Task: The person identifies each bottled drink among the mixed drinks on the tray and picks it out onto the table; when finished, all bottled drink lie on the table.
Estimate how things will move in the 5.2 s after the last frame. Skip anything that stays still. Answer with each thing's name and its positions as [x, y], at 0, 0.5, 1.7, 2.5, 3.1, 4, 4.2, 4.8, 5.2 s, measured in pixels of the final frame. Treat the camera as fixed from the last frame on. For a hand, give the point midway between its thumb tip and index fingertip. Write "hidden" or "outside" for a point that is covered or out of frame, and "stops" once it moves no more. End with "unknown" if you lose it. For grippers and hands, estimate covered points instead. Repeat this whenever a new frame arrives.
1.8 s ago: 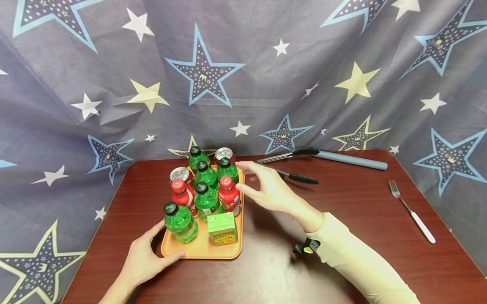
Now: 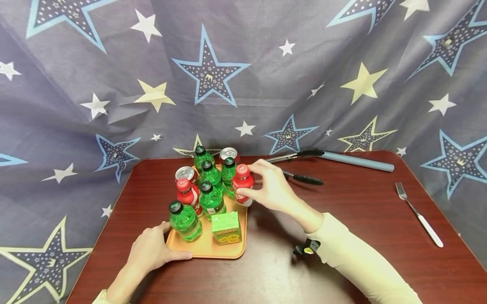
red bottle with red cap: [243, 185] [279, 170] [373, 175] [388, 182] [389, 182] [385, 181] stops
right hand: [234, 181] [271, 168] [371, 169] [388, 175] [391, 175] [341, 126] [321, 121] [261, 132] [237, 147]

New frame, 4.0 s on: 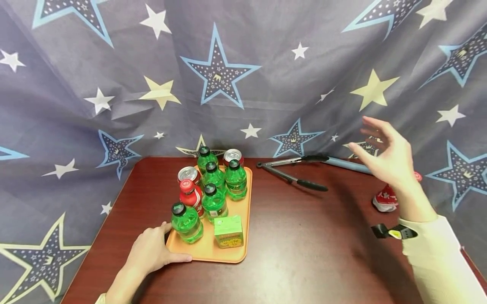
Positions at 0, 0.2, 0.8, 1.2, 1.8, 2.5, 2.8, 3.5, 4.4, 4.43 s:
green bottle with black cap: [236, 180] [236, 180] [236, 180] [236, 180] [236, 180] [237, 183] [236, 185] [239, 181] [299, 172] [302, 172]
right hand: [351, 132] [331, 126] [269, 136] [244, 149] [232, 164] [227, 177] [226, 181] [229, 177] [290, 169] [293, 169]

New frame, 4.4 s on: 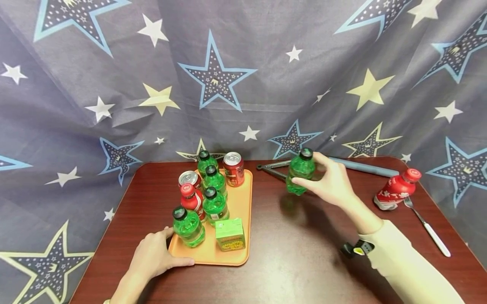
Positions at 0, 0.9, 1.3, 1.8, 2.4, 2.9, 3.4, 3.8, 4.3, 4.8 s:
green bottle with black cap: [301, 172] [364, 181] [382, 187] [401, 196] [422, 204] [417, 207] [414, 208] [418, 209] stops
right hand: [292, 170] [355, 178] [375, 185] [394, 194] [418, 198] [418, 203] [415, 207] [427, 185] [424, 130] [368, 119]

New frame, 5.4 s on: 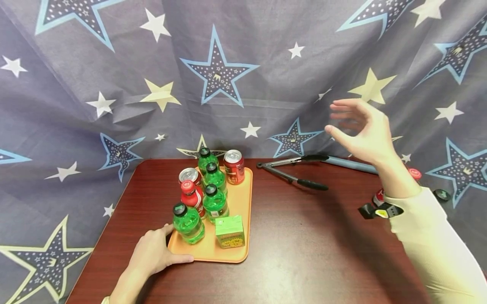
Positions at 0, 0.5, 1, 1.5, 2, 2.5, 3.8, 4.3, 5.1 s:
green bottle with black cap: [215, 177] [215, 177] [215, 177] [215, 177] [215, 177] [215, 178] [222, 179] [235, 165] [287, 150]
right hand: [323, 117] [288, 122] [255, 135] [229, 147] [212, 164] [207, 173] [212, 172] [226, 159] [279, 143]

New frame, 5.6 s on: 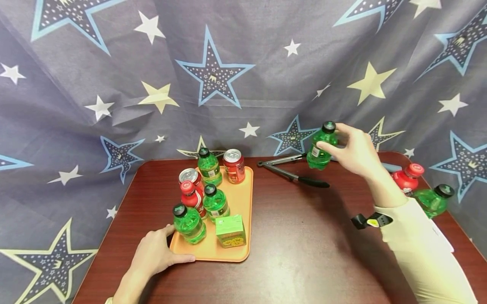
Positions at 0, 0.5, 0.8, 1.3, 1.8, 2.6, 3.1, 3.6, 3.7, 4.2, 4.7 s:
green bottle with black cap: [323, 145] [352, 156] [363, 163] [371, 173] [373, 180] [370, 187] stops
right hand: [314, 139] [347, 150] [359, 158] [368, 164] [370, 170] [369, 178] [372, 183] [375, 180] [376, 180] [378, 156] [323, 138]

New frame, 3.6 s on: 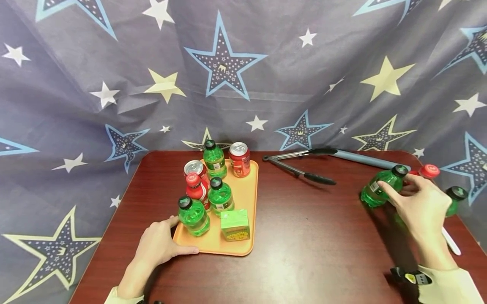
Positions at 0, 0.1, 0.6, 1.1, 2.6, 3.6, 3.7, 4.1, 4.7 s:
green bottle with black cap: [221, 196] [221, 196] [221, 196] [221, 196] [221, 196] [220, 196] [221, 196] [224, 192] [245, 174]
right hand: [385, 180] [386, 179] [392, 156] [335, 135] [213, 183] [210, 194] [209, 194] [211, 189] [234, 172]

